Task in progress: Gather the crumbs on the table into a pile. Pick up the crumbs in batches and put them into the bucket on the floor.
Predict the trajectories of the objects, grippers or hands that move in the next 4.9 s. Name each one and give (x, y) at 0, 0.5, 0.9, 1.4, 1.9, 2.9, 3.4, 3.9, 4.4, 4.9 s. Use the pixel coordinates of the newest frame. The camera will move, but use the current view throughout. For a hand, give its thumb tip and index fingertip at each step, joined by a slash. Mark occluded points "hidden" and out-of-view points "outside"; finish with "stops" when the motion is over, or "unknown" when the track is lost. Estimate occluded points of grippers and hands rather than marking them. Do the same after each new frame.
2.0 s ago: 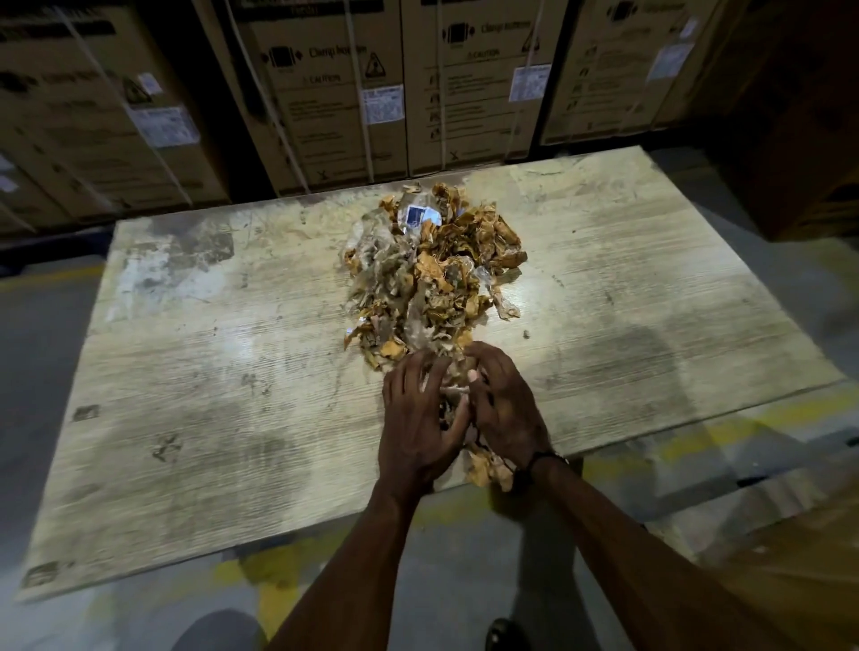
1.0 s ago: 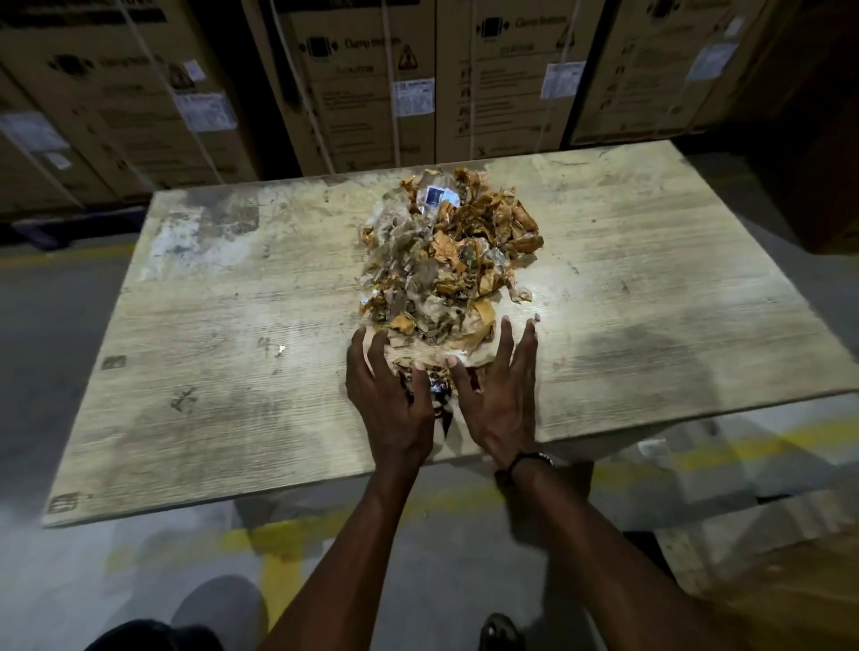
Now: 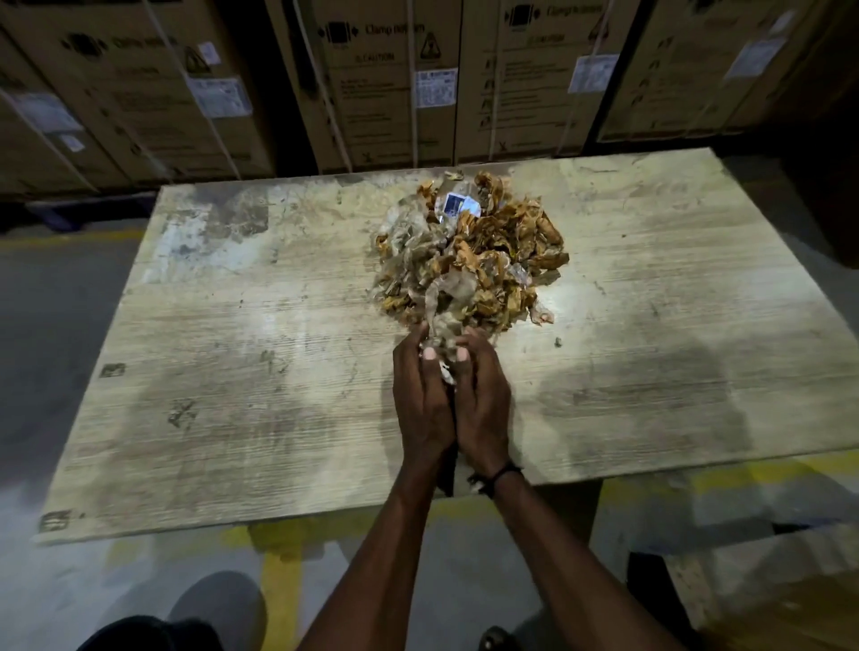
handful of brown and clear scraps: (448, 360) (451, 361) (439, 363) (400, 339) (403, 268) (131, 274) outside hidden outside outside
left hand: (424, 349)/(426, 326) (430, 337)/(441, 355) (415, 335)/(389, 316) (354, 255)/(378, 252) (341, 135)/(333, 152) outside unknown
right hand: (468, 353)/(463, 335) (462, 344)/(461, 361) (447, 344)/(450, 323) (384, 264)/(368, 269) (361, 82)/(401, 144) outside unknown

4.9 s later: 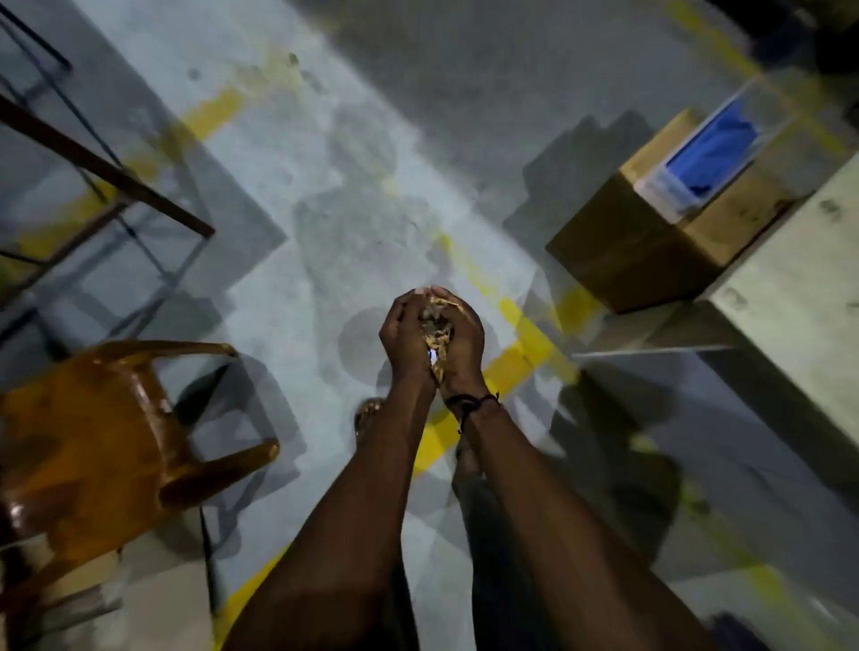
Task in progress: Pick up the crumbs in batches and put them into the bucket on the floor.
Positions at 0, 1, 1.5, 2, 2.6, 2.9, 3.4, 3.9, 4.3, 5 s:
left hand: (425, 307)/(430, 304) (423, 317)/(429, 318) (419, 290)/(429, 293) (850, 384)/outside outside outside outside outside outside outside
right hand: (438, 317)/(430, 302) (463, 316)/(457, 319) (518, 308)/(490, 301) outside outside outside outside outside outside outside

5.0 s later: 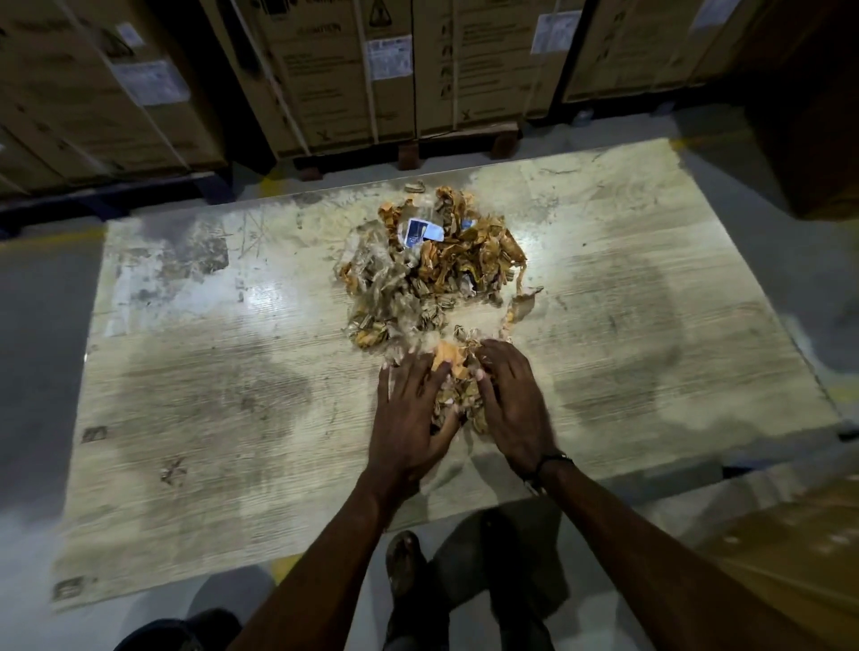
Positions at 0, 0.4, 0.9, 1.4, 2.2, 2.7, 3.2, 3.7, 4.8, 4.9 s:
handful of orange-brown scraps: (460, 385) (461, 375) (463, 381) (459, 362) (463, 367) (469, 289) hidden hidden outside outside
left hand: (455, 403)/(445, 359) (458, 387)/(449, 348) (457, 388)/(449, 351) (455, 365)/(445, 339) (452, 333)/(455, 331) (435, 240)/(430, 228) unknown
right hand: (483, 368)/(479, 347) (475, 374)/(481, 345) (490, 375)/(491, 352) (480, 358)/(469, 341) (467, 336)/(461, 327) (467, 216)/(438, 219) unknown

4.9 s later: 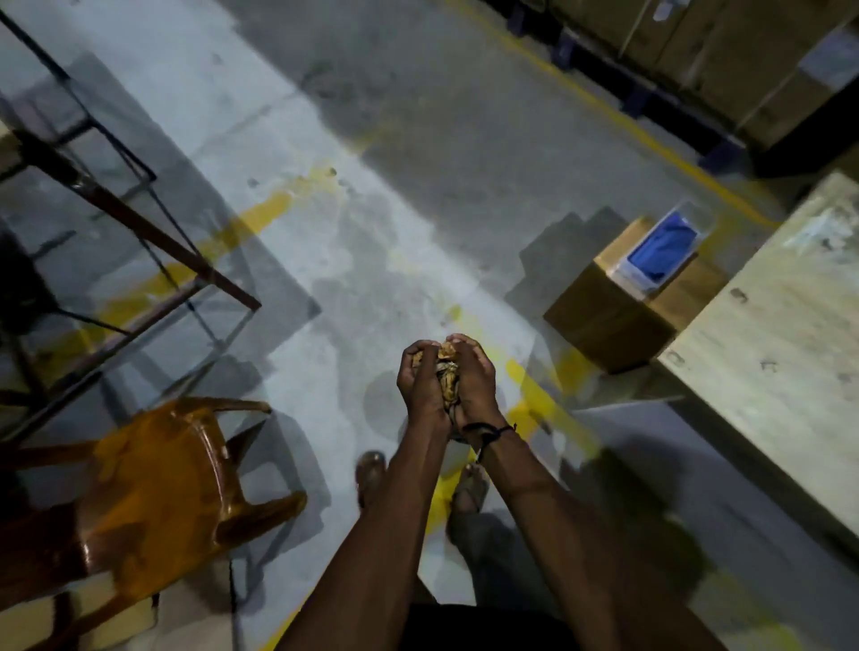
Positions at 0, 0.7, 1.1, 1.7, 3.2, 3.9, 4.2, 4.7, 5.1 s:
left hand: (437, 355)/(436, 353) (444, 372)/(454, 380) (438, 377)/(446, 381) (453, 331)/(460, 340) outside outside outside outside outside
right hand: (454, 349)/(446, 346) (468, 382)/(453, 382) (480, 384)/(472, 387) (517, 392)/(496, 378) outside outside outside outside outside

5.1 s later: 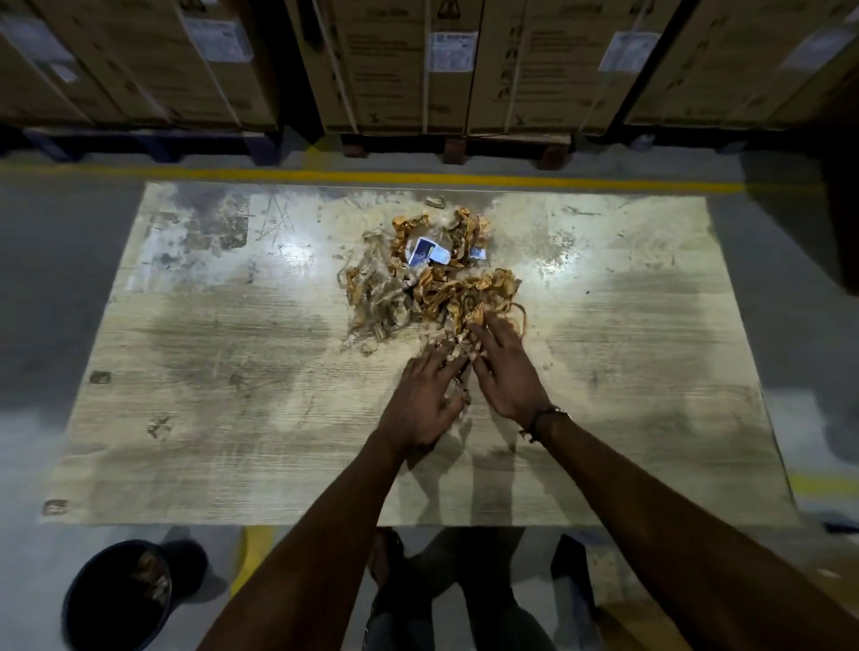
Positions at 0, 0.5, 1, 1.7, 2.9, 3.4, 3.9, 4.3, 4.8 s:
handful of brown and clear scraps: (472, 329) (471, 371) (461, 397) (456, 401) (442, 400) (438, 353) (369, 318) (153, 447) hidden
left hand: (463, 391)/(463, 354) (448, 390)/(445, 351) (449, 398)/(451, 360) (444, 387)/(431, 344) (448, 359)/(432, 375) (450, 318)/(421, 300) (361, 256)/(370, 223) (81, 330)/(88, 312) unknown
right hand: (476, 354)/(474, 323) (507, 370)/(512, 347) (492, 391)/(496, 362) (492, 393)/(501, 372) (453, 354)/(449, 362) (460, 316)/(439, 306) (386, 213)/(355, 232) (75, 315)/(91, 319) unknown

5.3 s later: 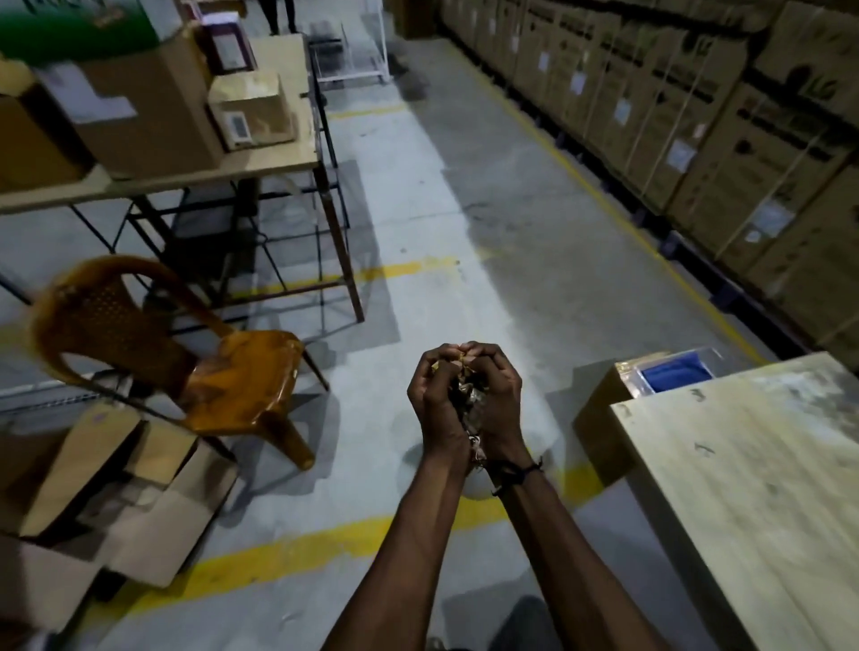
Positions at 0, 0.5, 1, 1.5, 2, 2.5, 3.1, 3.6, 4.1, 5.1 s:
handful of brown and clear scraps: (468, 395) (455, 349) (461, 397) (464, 429) (458, 401) hidden hidden hidden hidden hidden
left hand: (462, 366)/(463, 357) (454, 331)/(454, 327) (463, 386)/(464, 385) (463, 412)/(465, 420) (457, 385)/(459, 392) (452, 325)/(455, 328) (598, 454)/(600, 468) (821, 609)/(825, 615) outside outside
right hand: (463, 365)/(464, 364) (457, 335)/(453, 328) (466, 387)/(462, 384) (483, 427)/(481, 427) (486, 401)/(482, 404) (486, 369)/(487, 366) (650, 621)/(660, 593) outside outside outside

